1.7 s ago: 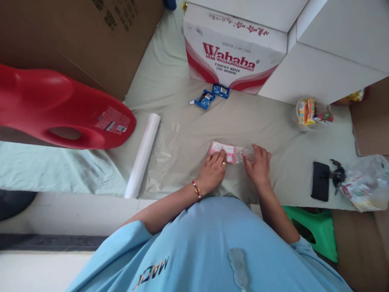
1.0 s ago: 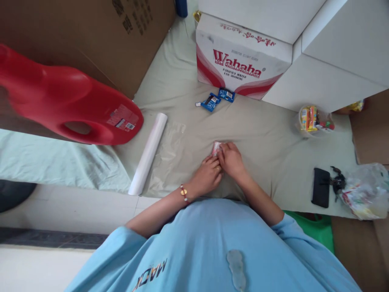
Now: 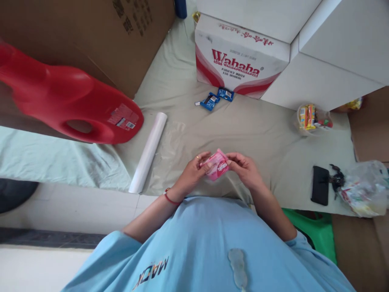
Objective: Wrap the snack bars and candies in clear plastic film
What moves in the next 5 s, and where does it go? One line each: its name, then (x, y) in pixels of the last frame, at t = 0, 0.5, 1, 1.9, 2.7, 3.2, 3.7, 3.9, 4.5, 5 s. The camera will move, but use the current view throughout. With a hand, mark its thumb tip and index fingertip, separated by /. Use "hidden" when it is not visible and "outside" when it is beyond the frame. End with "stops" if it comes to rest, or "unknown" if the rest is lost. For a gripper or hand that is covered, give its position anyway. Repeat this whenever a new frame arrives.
pink snack packet in clear film: (217, 165) (299, 127) (317, 120) hidden hidden hidden (357, 115) stops
clear bowl of colorful candies: (311, 118) (311, 118) (307, 116) hidden hidden hidden (340, 113) stops
roll of plastic film: (148, 152) (148, 152) (148, 152) (148, 152) (148, 152) (148, 152) (148, 152) (148, 152) (149, 152) (193, 135)
left hand: (211, 161)/(212, 155) (193, 171)/(195, 169) (185, 178)/(189, 175) (180, 174)/(182, 172) (180, 173)/(182, 170) (180, 173)/(183, 171) (181, 173)/(183, 170) (184, 173)/(185, 171) (155, 157)/(146, 157) (199, 156)/(191, 152)
right hand: (228, 159)/(223, 158) (304, 132)/(310, 125) (323, 129)/(328, 125) unknown

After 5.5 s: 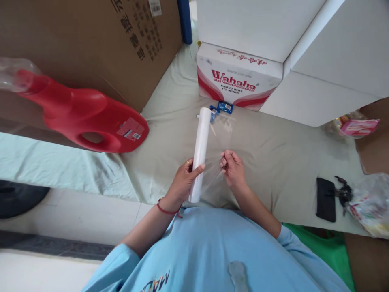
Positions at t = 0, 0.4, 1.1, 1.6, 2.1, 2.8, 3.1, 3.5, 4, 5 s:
roll of plastic film: (200, 154) (200, 158) (201, 157) (203, 161) (198, 166) (197, 160) (197, 159) (192, 160) (186, 156) (191, 149)
sheet of clear plastic film: (218, 154) (217, 159) (220, 153) (232, 155) (237, 164) (235, 162) (235, 164) (231, 167) (226, 168) (226, 164)
left hand: (207, 165)/(201, 165) (199, 163)/(200, 161) (199, 162)/(207, 164) (202, 161)/(203, 161) (203, 162)/(202, 164) (208, 163)/(199, 158) (200, 161)/(200, 159) (196, 158)/(191, 159) (192, 157)/(184, 154) (193, 159)/(199, 146)
right hand: (227, 150)/(223, 156) (233, 147)/(229, 154) (241, 141)/(239, 147) (270, 143)/(265, 147) (280, 151)/(275, 156) (273, 155)/(270, 159) (274, 161)/(270, 166) (269, 162)/(267, 168) (267, 164)/(267, 170) (241, 137)/(235, 134)

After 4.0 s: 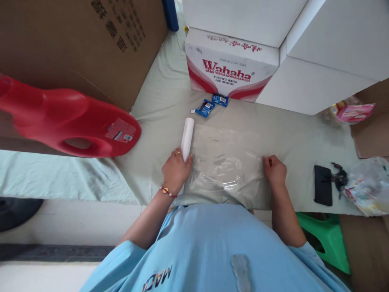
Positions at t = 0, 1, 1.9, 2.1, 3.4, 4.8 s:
roll of plastic film: (184, 154) (189, 147) (189, 147) (189, 147) (189, 147) (179, 159)
pair of blue snack packets: (213, 104) (213, 104) (220, 100) (221, 103) (225, 159) (229, 160)
left hand: (191, 155)/(182, 153) (191, 157)/(196, 143) (191, 156)/(196, 143) (191, 156)/(195, 143) (192, 155)/(195, 143) (185, 154)/(178, 156)
right hand: (266, 156)/(267, 162) (239, 131)/(232, 129) (223, 105)/(222, 94) (221, 111)/(224, 103) (228, 167)/(227, 155) (194, 161)/(199, 146)

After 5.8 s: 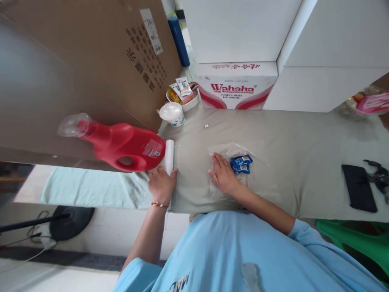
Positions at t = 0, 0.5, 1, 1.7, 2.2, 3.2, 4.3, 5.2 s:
pair of blue snack packets: (241, 164) (241, 164) (241, 164) (240, 166) (236, 169) (242, 172) stops
sheet of clear plastic film: (239, 172) (237, 170) (240, 174) (238, 174) (238, 174) (239, 169) (236, 162) (239, 163)
left hand: (174, 169)/(162, 169) (170, 171)/(159, 169) (223, 203)/(225, 192) (222, 172)/(222, 159) (223, 172)/(222, 159) (212, 192)/(215, 193) (216, 164)/(213, 168) (238, 178)/(246, 172)
right hand: (208, 170)/(210, 157) (252, 187)/(245, 187) (266, 208)/(263, 202) (244, 172)/(244, 161) (240, 173)/(236, 166) (269, 194)/(268, 198) (249, 165)/(244, 163) (255, 152)/(253, 150)

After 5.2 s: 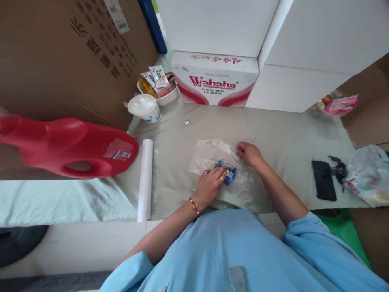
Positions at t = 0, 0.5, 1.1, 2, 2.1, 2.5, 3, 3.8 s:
pair of blue snack packets: (227, 172) (225, 172) (225, 173) (221, 171) (222, 170) (222, 168) (220, 168) (214, 162)
sheet of clear plastic film: (222, 162) (226, 163) (221, 165) (224, 170) (225, 170) (231, 169) (227, 168) (215, 162)
left hand: (221, 178)/(228, 172) (223, 179)/(231, 173) (223, 179)/(230, 173) (212, 160)/(198, 147) (211, 167)/(207, 159) (219, 174)/(220, 174) (222, 181)/(228, 171) (198, 189)/(204, 186)
right hand: (238, 151)/(236, 148) (247, 145)/(248, 144) (229, 164)/(226, 166) (224, 180)/(214, 178) (222, 183)/(215, 178) (220, 183)/(213, 179) (241, 170)/(241, 167) (206, 175)/(206, 168)

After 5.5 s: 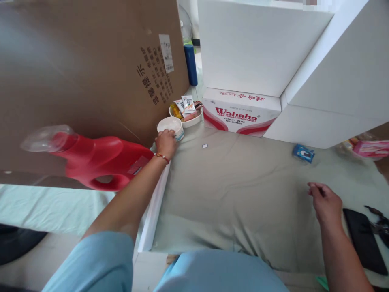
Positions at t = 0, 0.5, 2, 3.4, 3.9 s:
white paper cup with teal print: (171, 128) (231, 192) (224, 198) hidden hidden
crumpled white wrap: (169, 124) (231, 188) (265, 143) stops
left hand: (176, 137)/(178, 136) (225, 206)/(229, 206) (212, 212)/(225, 212) (194, 217)/(199, 213) (195, 126)/(189, 127)

